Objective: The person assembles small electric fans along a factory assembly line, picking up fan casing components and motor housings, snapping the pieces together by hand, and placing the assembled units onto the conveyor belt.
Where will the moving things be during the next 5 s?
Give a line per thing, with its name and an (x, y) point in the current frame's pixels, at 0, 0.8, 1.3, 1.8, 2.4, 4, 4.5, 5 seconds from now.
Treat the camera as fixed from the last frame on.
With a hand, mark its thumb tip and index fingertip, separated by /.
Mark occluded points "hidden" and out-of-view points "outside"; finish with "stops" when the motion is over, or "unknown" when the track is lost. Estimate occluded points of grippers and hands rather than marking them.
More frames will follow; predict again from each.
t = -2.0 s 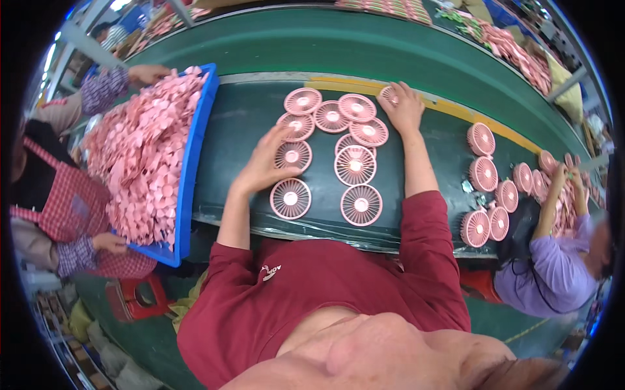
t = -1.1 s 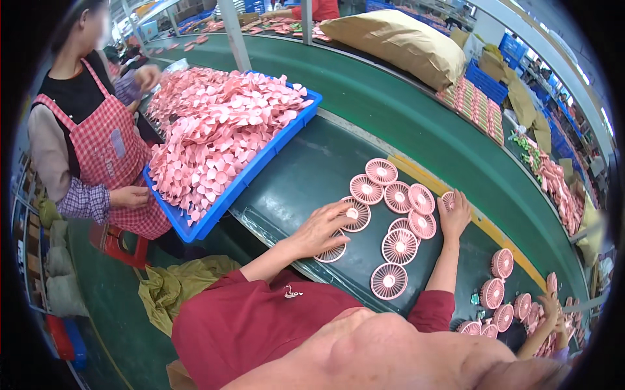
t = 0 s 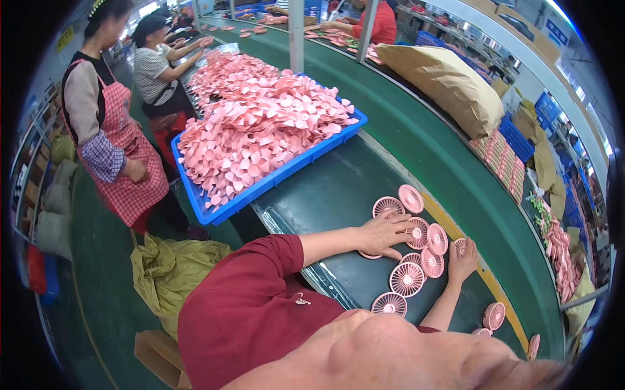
left hand: (396, 259)/(413, 238) (382, 224)/(457, 249) (391, 201)/(413, 222) (493, 215)/(481, 242) (437, 169)/(418, 195) unknown

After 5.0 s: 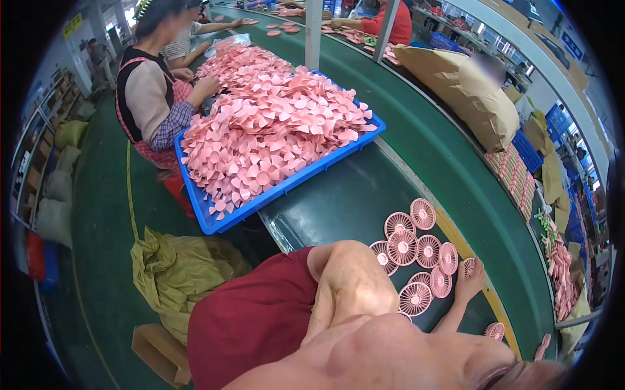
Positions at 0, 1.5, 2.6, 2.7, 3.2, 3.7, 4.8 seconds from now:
left hand: (295, 345)/(321, 346) (312, 340)/(333, 339) (320, 348)/(341, 346) (321, 349)/(342, 345) (326, 351)/(346, 346) (329, 353)/(348, 346) (336, 357)/(353, 348)

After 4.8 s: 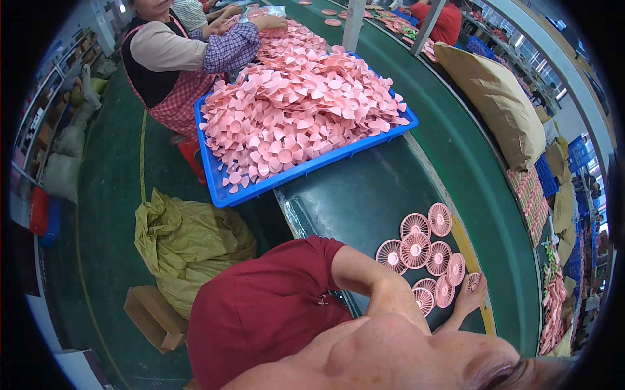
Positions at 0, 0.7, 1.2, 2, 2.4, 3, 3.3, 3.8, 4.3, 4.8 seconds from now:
left hand: (342, 358)/(359, 351) (345, 359)/(361, 349) (348, 361)/(364, 351) (352, 369)/(368, 357) unknown

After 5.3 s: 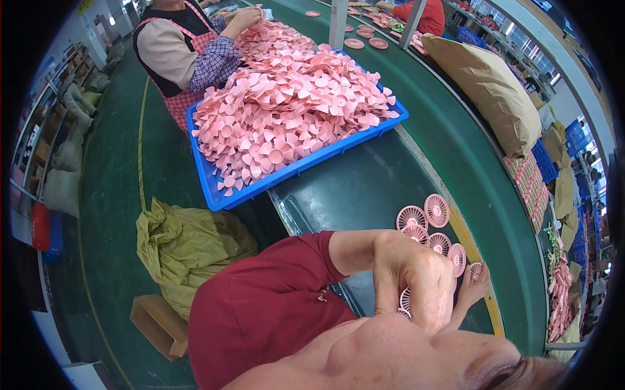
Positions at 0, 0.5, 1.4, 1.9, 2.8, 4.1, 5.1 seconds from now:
left hand: (363, 343)/(390, 343) (377, 348)/(399, 335) (394, 352)/(396, 339) (396, 354)/(394, 337) (388, 356)/(393, 341) (394, 360)/(398, 340) (386, 358)/(402, 333)

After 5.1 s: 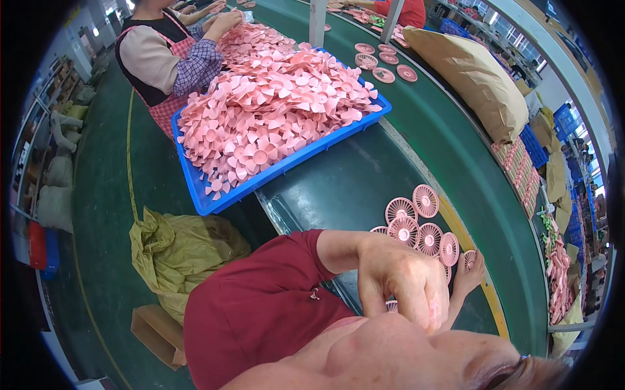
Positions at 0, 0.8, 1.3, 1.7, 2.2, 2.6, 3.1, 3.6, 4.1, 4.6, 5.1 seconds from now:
left hand: (378, 353)/(394, 327) (404, 351)/(397, 344) (403, 350)/(398, 342) (384, 355)/(387, 341) (376, 353)/(395, 326) (379, 352)/(393, 319) stops

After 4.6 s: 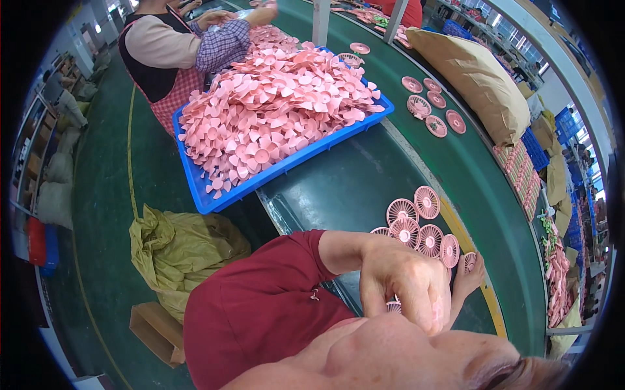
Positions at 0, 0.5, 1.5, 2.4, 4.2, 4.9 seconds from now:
pink round fan grille: (470, 262) (470, 262) (468, 264) (460, 260) (468, 256) (462, 235)
pink fan housing with blades: (419, 106) (419, 106) (419, 106) (419, 106) (455, 182) (463, 234)
right hand: (461, 258)/(478, 253) (461, 258)/(477, 252) (459, 259)/(476, 254) (447, 258)/(471, 252) (455, 252)/(479, 245) (448, 233)/(480, 224)

